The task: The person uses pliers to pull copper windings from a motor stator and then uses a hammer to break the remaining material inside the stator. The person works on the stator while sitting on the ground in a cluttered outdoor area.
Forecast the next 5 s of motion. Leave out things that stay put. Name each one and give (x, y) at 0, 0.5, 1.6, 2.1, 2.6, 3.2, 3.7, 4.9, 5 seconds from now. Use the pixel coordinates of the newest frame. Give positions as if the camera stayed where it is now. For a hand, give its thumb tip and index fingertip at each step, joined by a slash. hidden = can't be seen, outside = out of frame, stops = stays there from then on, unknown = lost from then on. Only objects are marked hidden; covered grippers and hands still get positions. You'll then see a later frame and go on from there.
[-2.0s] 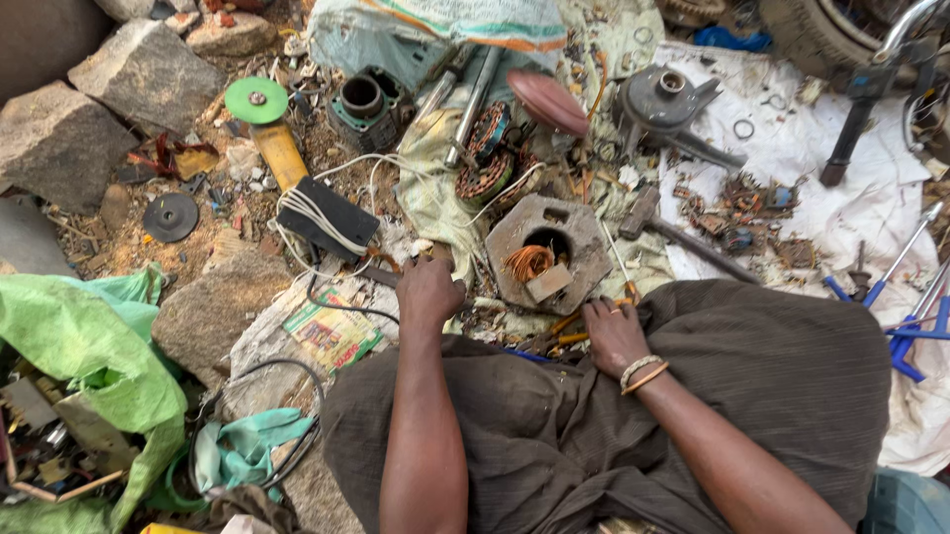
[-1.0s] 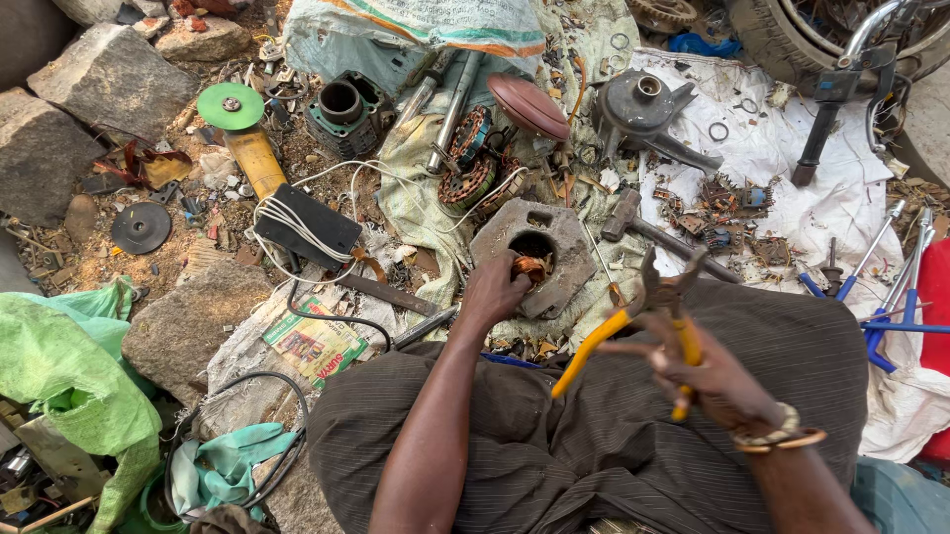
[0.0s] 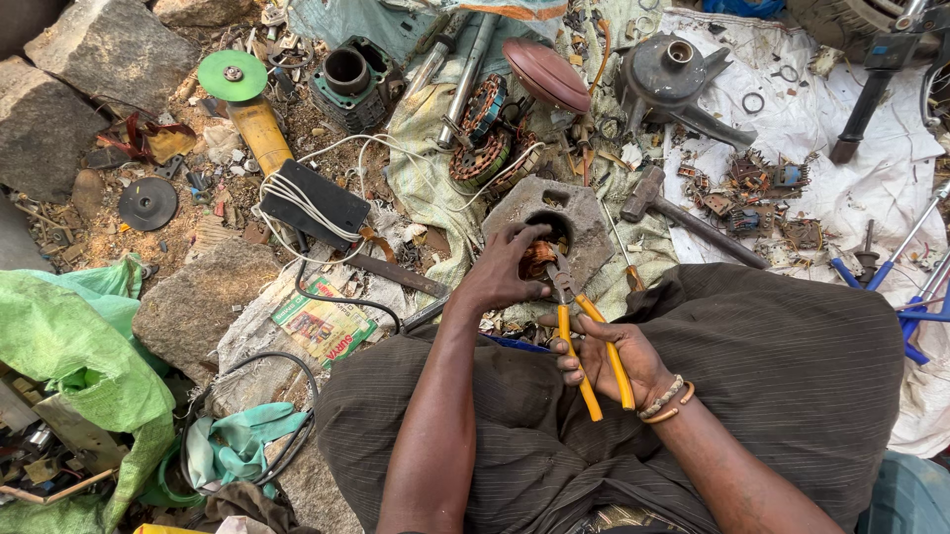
yellow-handled pliers: (580, 326) (583, 319) (578, 308) (574, 316) (607, 314) (563, 311) (570, 323) (573, 312) (575, 305)
small stator core with copper windings: (537, 260) (541, 264) (525, 260) (531, 261) (530, 254) (503, 254) (529, 263) (517, 241) (516, 243)
left hand: (545, 293)/(547, 226) (554, 297)/(535, 239) (549, 299)/(520, 237) (539, 296)/(516, 244) (525, 235)/(521, 216) (470, 241)/(493, 223) (490, 238)/(516, 223) (508, 228)/(515, 222) (514, 229)/(514, 228)
right hand: (581, 314)/(541, 317) (572, 324)/(571, 337) (575, 303)/(548, 329) (573, 343)/(575, 324) (607, 317)/(592, 322) (546, 338)/(549, 339) (560, 329)/(569, 313) (579, 300)/(542, 304) (575, 297)/(532, 306)

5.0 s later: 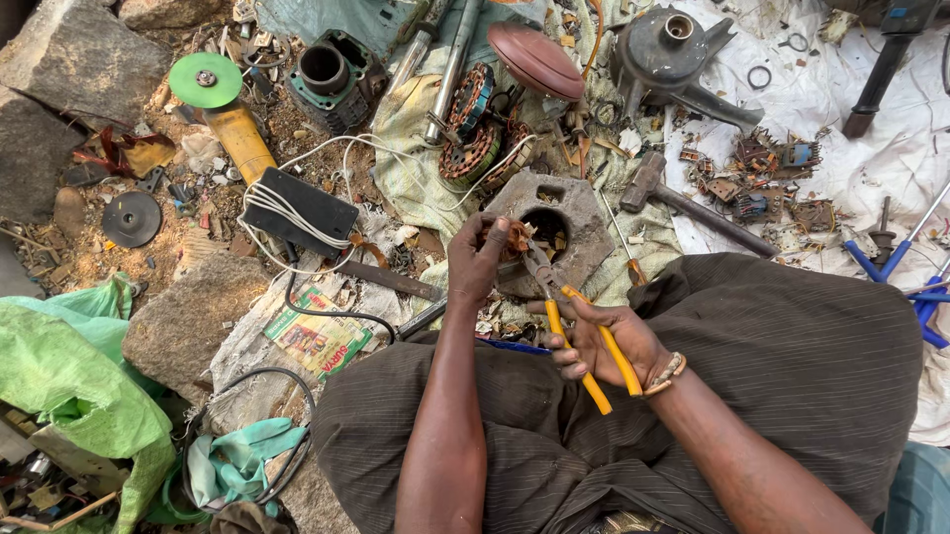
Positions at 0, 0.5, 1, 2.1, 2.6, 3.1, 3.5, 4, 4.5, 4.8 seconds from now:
yellow-handled pliers: (572, 314) (539, 369) (539, 369) (539, 369) (539, 369) (592, 304) (570, 324) (573, 329) (596, 317) (602, 318)
small stator core with copper windings: (514, 237) (514, 245) (517, 241) (527, 232) (536, 224) (542, 226) (525, 242) (529, 248) (523, 247) (529, 223)
left hand: (509, 225)/(510, 224) (517, 222)/(515, 226) (526, 219)/(521, 225) (539, 213)/(534, 216) (550, 191)/(542, 192) (538, 197)/(537, 198) (538, 224)/(517, 189) (531, 216)/(528, 231) (498, 196)/(527, 212) (478, 200)/(536, 193)
right hand: (574, 297)/(530, 307) (554, 301)/(574, 275) (506, 301)/(514, 295) (530, 291)/(527, 281) (132, 532)/(50, 465) (603, 301)/(619, 292) (579, 311)/(557, 310) (573, 314)/(540, 320) (592, 337)/(578, 327) (620, 329)/(572, 326)

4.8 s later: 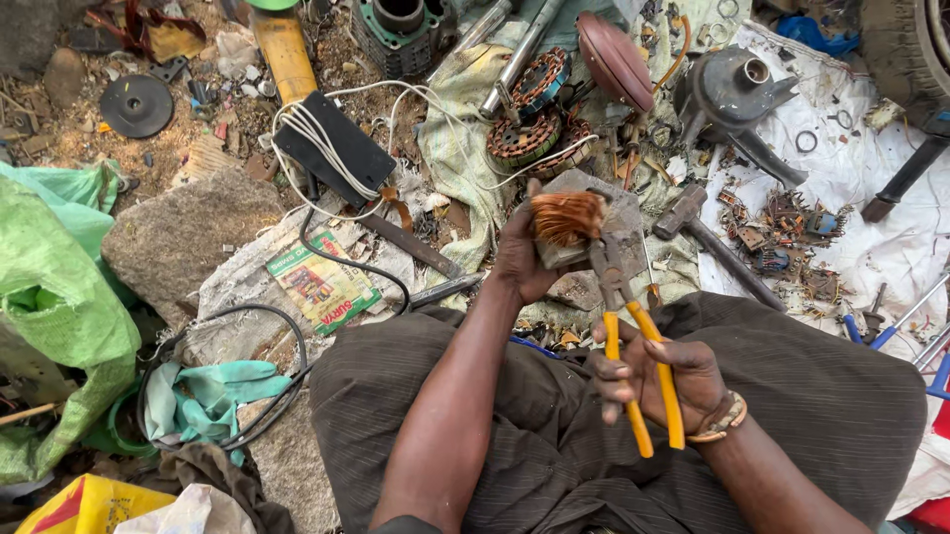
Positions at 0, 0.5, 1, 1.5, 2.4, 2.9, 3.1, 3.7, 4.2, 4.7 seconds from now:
yellow-handled pliers: (629, 334) (609, 332) (584, 336) (630, 312) (638, 310) (646, 289) (649, 281) (656, 292) (608, 311) (610, 329)
small stator core with copper windings: (566, 223) (566, 241) (558, 250) (574, 241) (547, 238) (543, 238) (539, 241) (551, 244) (537, 241) (538, 253)
left hand: (522, 186)/(578, 195) (537, 210)/(563, 203) (534, 210)/(553, 219) (588, 264)/(589, 216) (554, 227)/(549, 219) (552, 226)/(543, 218) (551, 227)/(540, 222) (566, 233)/(555, 229) (552, 226)/(537, 236) (554, 235)/(539, 238)
right hand: (651, 348)/(598, 335) (583, 352)/(583, 342) (567, 348)/(577, 329) (616, 314)/(611, 325) (623, 320)/(629, 285) (640, 312)/(622, 259) (647, 294)/(626, 251) (646, 297)/(642, 256) (595, 319)/(600, 318) (601, 329)/(586, 333)

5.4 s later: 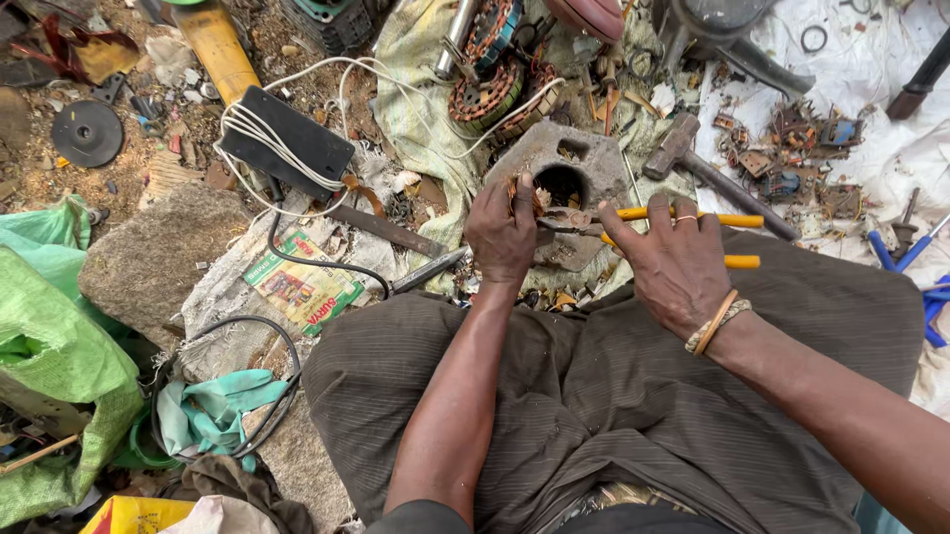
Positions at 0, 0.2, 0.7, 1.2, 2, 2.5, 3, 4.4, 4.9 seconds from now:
yellow-handled pliers: (638, 230) (635, 221) (614, 257) (606, 290) (631, 242) (650, 235) (626, 226) (637, 233) (618, 276)
small stator core with copper windings: (528, 203) (523, 202) (519, 210) (529, 220) (539, 201) (555, 196) (546, 200) (534, 199) (531, 211)
left hand: (527, 181)/(511, 182) (516, 180)/(507, 185) (513, 185)/(510, 201) (522, 191)/(516, 195) (547, 172)/(527, 164) (546, 186)/(535, 178) (542, 182)/(529, 186) (532, 178)/(526, 182) (529, 180)/(523, 189)
right hand: (639, 241)/(605, 203) (630, 230)/(607, 203) (589, 285)/(603, 271) (593, 300)/(582, 311) (631, 255)/(624, 230) (645, 252)/(620, 205) (632, 261)/(594, 199) (629, 265)/(640, 217) (596, 298)/(619, 309)

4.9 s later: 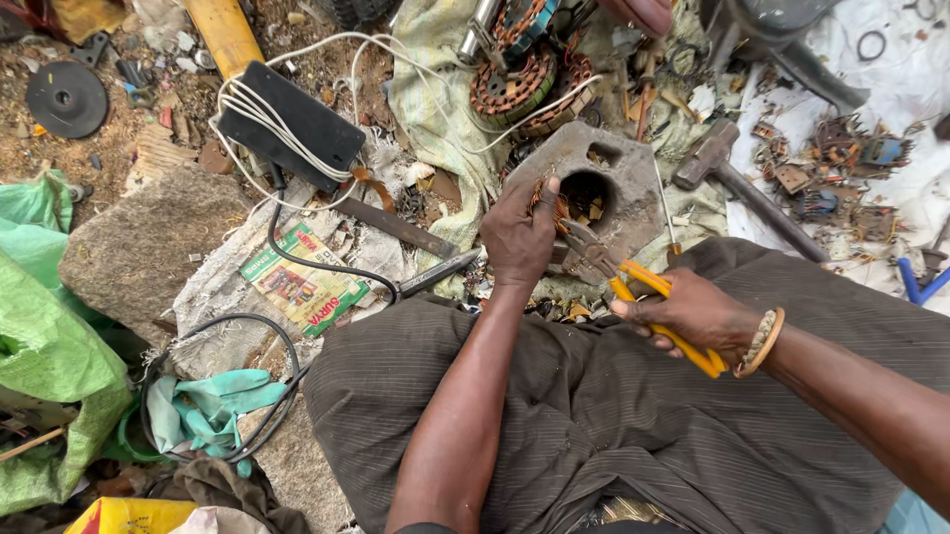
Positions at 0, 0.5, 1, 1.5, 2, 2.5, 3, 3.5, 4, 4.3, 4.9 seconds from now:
yellow-handled pliers: (635, 288) (584, 321) (660, 256) (664, 265) (661, 271) (677, 234) (656, 254) (663, 243) (665, 258) (666, 257) (648, 278)
small stator core with copper windings: (549, 212) (547, 226) (571, 208) (572, 193) (572, 191) (586, 200) (575, 201) (570, 200) (579, 202) (577, 206) (566, 233)
left hand: (551, 180)/(541, 187) (540, 195)/(532, 207) (564, 176)/(553, 185) (597, 214)/(590, 178) (596, 207)/(586, 180) (607, 208)/(592, 183) (602, 207)/(588, 183) (577, 190)/(569, 178) (591, 193)/(581, 179) (579, 193)/(575, 180) (548, 227)/(550, 207)
right hand: (611, 309)/(632, 320) (601, 322)/(582, 345) (655, 276)/(674, 256) (660, 277)/(667, 249) (678, 300)/(659, 244) (663, 264)/(618, 221) (642, 310)/(648, 212) (642, 296)/(670, 209) (655, 309)/(667, 221) (669, 292)/(667, 221) (642, 299)/(656, 300)

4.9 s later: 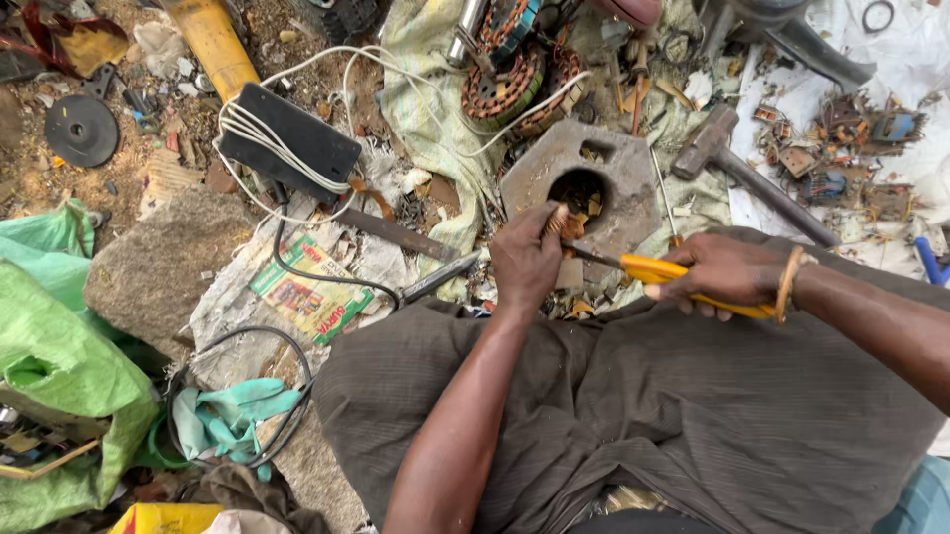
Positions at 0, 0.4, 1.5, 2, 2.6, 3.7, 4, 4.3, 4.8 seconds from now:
yellow-handled pliers: (653, 270) (657, 277) (642, 262) (655, 269) (651, 284) (645, 280) (636, 288) (655, 282) (667, 273)
small stator core with copper windings: (567, 230) (567, 230) (559, 213) (572, 218) (579, 216) (583, 204) (578, 201) (579, 200) (585, 198)
left hand: (549, 224)/(550, 204) (565, 219)/(554, 217) (555, 193)/(536, 190) (554, 206)/(548, 206) (548, 219)/(545, 218) (592, 184)/(581, 178) (582, 180)/(572, 172) (580, 177)/(570, 175) (586, 178)/(575, 180)
right hand: (647, 292)/(663, 292) (660, 315)/(666, 257) (638, 292)/(661, 248) (650, 296)/(669, 264) (651, 305)/(656, 319) (635, 314)/(639, 253) (636, 311)/(635, 267) (647, 314)/(644, 262) (673, 309)/(659, 244)

